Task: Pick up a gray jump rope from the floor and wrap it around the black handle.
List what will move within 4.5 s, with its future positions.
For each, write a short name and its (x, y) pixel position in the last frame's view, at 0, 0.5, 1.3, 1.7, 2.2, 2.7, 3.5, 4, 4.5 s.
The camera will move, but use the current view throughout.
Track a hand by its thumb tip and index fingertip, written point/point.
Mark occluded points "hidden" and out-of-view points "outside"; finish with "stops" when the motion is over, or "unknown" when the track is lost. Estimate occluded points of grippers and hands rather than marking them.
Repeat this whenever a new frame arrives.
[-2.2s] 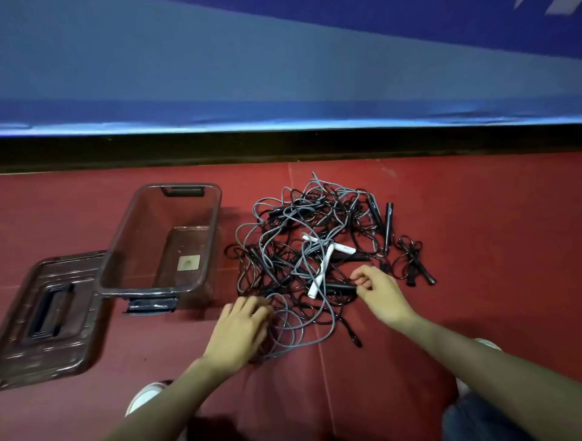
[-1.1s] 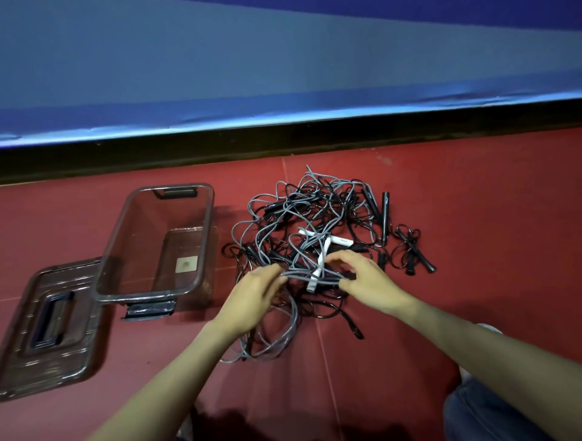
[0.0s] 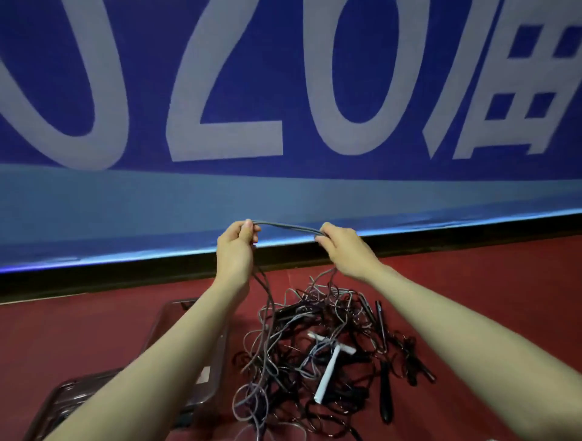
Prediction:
gray jump rope with black handles: (287, 226) (292, 172) (291, 114) (287, 153) (270, 250) (299, 314) (292, 268) (303, 298) (319, 320)
left hand: (247, 220)/(261, 231) (209, 168)/(226, 183) (188, 172)/(197, 183) (209, 192)/(214, 204) (235, 284)/(240, 295) (284, 388)/(251, 347) (239, 264)/(249, 269) (254, 300)/(259, 298) (305, 332)/(308, 300)
right hand: (318, 235)/(325, 244) (367, 174)/(375, 177) (400, 99)/(400, 122) (352, 175)/(364, 194) (314, 275)/(321, 288) (341, 316)/(344, 329) (347, 296)/(344, 313) (350, 291)/(346, 306) (327, 323)/(336, 339)

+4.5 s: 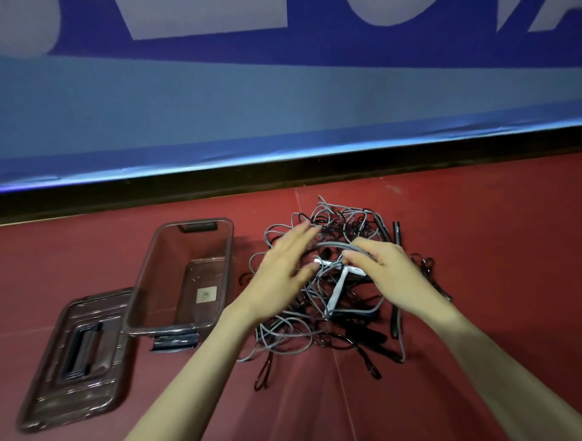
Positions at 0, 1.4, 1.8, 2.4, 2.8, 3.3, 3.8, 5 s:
gray jump rope with black handles: (335, 247) (318, 260) (360, 270) (358, 165) outside hidden outside outside
left hand: (317, 261)/(320, 224) (253, 280)/(260, 272) (333, 284)/(338, 231) (307, 134)/(312, 148) outside unknown
right hand: (344, 251)/(355, 270) (369, 277)/(379, 295) (353, 269)/(381, 284) (340, 203)/(351, 216) outside/(396, 5) outside outside outside

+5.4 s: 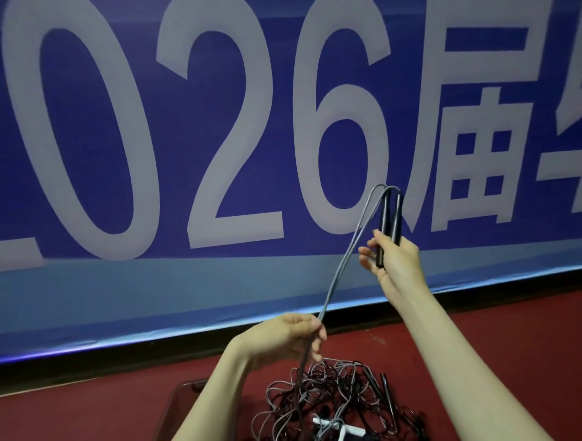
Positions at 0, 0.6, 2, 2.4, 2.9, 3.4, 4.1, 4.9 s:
gray jump rope with black handles: (387, 223) (373, 217) (299, 295) (295, 278) (290, 278) (289, 270) (333, 246) (289, 300)
left hand: (322, 322)/(326, 337) (320, 319)/(307, 349) (281, 260)/(284, 272) (261, 255)/(264, 275) (251, 252)/(256, 272) (250, 250)/(246, 271) (327, 303)/(318, 330) (289, 268)/(284, 281)
right hand: (375, 233)/(374, 237) (363, 221)/(356, 229) (307, 321)/(293, 305) (315, 259)/(301, 261) (308, 258)/(319, 271) (315, 252)/(322, 261) (359, 234)/(363, 254) (302, 282)/(312, 293)

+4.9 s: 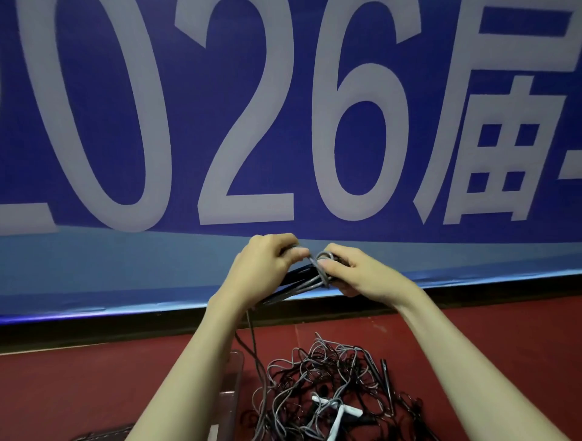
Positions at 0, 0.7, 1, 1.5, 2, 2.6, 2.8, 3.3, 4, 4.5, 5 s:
gray jump rope with black handles: (305, 277) (302, 265) (321, 227) (343, 219) (345, 212) (322, 206) (316, 213) (308, 227) (307, 202) (321, 190) (323, 185)
left hand: (307, 246)/(301, 259) (317, 260)/(314, 268) (330, 254)/(333, 278) (344, 248)/(339, 267) (329, 235)/(320, 247) (322, 209)/(321, 211) (315, 204)/(315, 207) (311, 209)/(304, 205) (310, 211)/(308, 228) (316, 220)/(312, 230) (304, 220)/(305, 228)
right hand: (318, 260)/(328, 272) (332, 250)/(328, 259) (350, 224)/(341, 235) (365, 219)/(371, 229) (372, 208)/(379, 219) (332, 200)/(339, 207) (324, 206)/(330, 213) (322, 218)/(328, 226) (331, 202)/(326, 206) (347, 188)/(341, 196) (350, 181)/(352, 191)

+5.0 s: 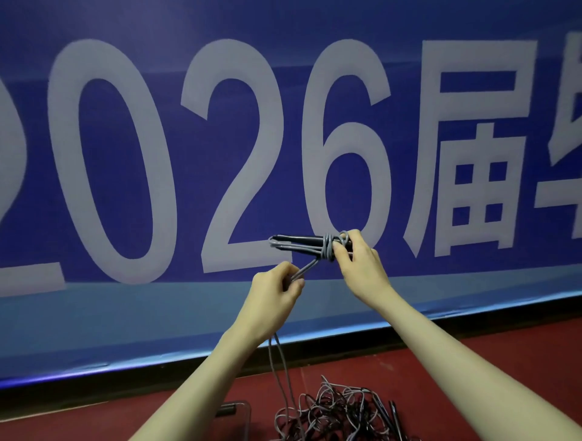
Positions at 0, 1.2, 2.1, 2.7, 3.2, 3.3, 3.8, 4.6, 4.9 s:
gray jump rope with black handles: (315, 246) (366, 269) (337, 329) (344, 304) (381, 273) (394, 269) (416, 269) (386, 288) (373, 312)
left hand: (300, 278)/(301, 285) (351, 286)/(352, 294) (333, 311)/(332, 312) (350, 303)/(345, 318) (378, 294)/(387, 323) (384, 297)/(391, 328) (374, 295)/(377, 310) (367, 318)/(359, 327) (359, 295)/(357, 293)
right hand: (337, 240)/(339, 248) (388, 270)/(390, 277) (344, 318)/(357, 324) (370, 286)/(373, 302) (416, 266)/(416, 281) (428, 265)/(427, 279) (450, 270)/(446, 285) (410, 281)/(411, 290) (385, 297)/(393, 305)

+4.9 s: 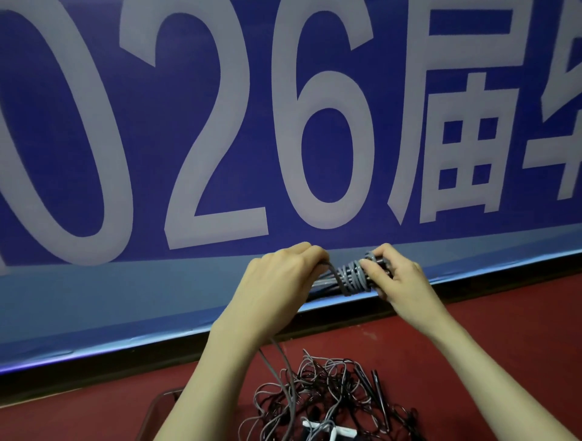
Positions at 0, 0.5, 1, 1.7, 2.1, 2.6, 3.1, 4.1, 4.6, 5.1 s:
gray jump rope with black handles: (346, 279) (335, 308) (328, 265) (378, 239) (354, 260) (336, 303) (323, 271) (395, 237) (368, 253) (344, 318)
left hand: (328, 259)/(327, 258) (308, 271)/(310, 288) (325, 278)/(324, 285) (333, 269)/(343, 289) (345, 272)/(328, 288) (317, 281)/(312, 293) (319, 271)/(321, 284) (336, 276)/(325, 283) (344, 266)/(331, 271) (310, 261)/(312, 270)
right hand: (361, 261)/(370, 271) (347, 274)/(365, 281) (368, 247)/(363, 260) (409, 238)/(412, 247) (373, 250)/(382, 260) (355, 269)/(370, 276) (359, 252)/(365, 268) (430, 241)/(421, 253) (398, 240)/(398, 253) (351, 279)/(359, 290)

